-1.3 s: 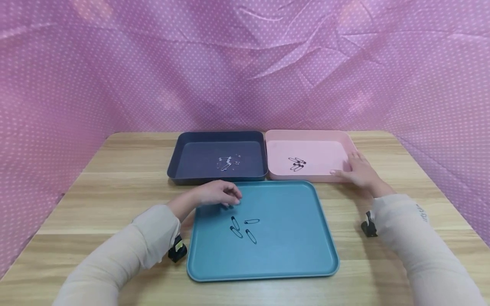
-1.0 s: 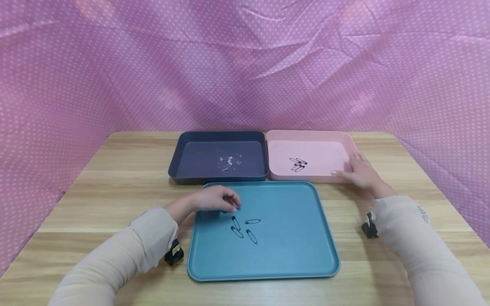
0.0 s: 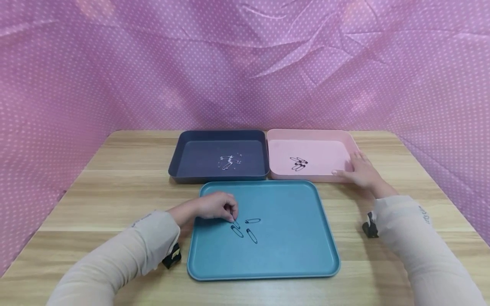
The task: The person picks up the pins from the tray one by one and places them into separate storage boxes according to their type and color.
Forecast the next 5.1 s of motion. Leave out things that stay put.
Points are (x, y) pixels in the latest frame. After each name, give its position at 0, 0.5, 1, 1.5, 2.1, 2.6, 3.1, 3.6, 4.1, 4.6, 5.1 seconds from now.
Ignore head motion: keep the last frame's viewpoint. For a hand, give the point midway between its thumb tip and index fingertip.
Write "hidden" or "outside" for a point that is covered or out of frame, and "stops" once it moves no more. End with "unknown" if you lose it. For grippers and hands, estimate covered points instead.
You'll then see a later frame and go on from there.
black safety pin: (236, 224) (247, 204) (275, 176) (297, 163) (308, 164) (304, 168) stops
left hand: (230, 219) (241, 201) (268, 173) (287, 162) (299, 163) (297, 166) (294, 162) (290, 162) (284, 169) (268, 186) (253, 207)

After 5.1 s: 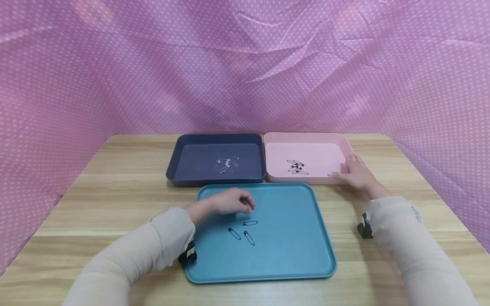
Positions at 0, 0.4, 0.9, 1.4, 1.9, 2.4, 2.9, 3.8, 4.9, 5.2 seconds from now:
black safety pin: (250, 223) (250, 223) (252, 225) (260, 214) (284, 182) (300, 165) (306, 166) stops
left hand: (250, 208) (245, 217) (245, 224) (252, 213) (277, 183) (293, 167) (298, 167) (297, 167) (286, 165) (276, 171)

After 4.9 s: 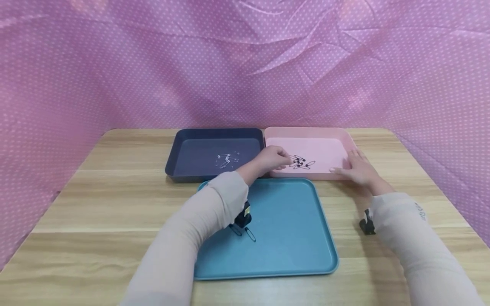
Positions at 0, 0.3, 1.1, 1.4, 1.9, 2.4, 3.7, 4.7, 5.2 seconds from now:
black safety pin: (236, 230) (236, 230) (236, 230) (236, 230) (236, 230) (235, 230) (258, 186) (303, 160) (307, 161)
left hand: (287, 161) (278, 167) (247, 184) (241, 196) (233, 213) (231, 224) (251, 184) (294, 158) (300, 156)

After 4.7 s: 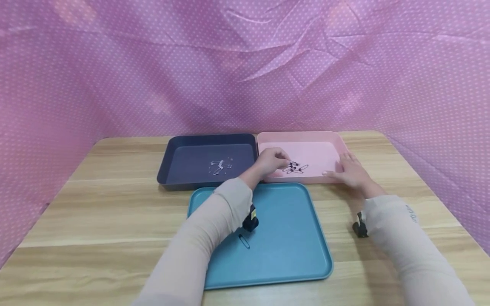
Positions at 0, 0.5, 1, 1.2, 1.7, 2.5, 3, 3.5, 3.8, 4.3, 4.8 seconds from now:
black safety pin: (295, 164) (300, 164) (302, 168) (302, 168) (305, 167) stops
left hand: (286, 162) (293, 160) (295, 164) (295, 164) (294, 161) (291, 161) (277, 170) (267, 192) (258, 207) (247, 226) (239, 237)

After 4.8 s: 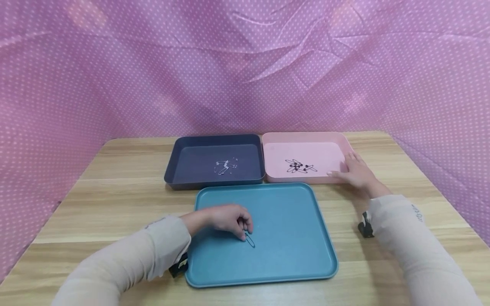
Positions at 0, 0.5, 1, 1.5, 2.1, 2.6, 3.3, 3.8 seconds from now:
black safety pin: (250, 241) (249, 241) (257, 220) (282, 180) (298, 163) (301, 160) (297, 162) (297, 161)
left hand: (244, 235) (242, 236) (252, 215) (275, 180) (290, 161) stops

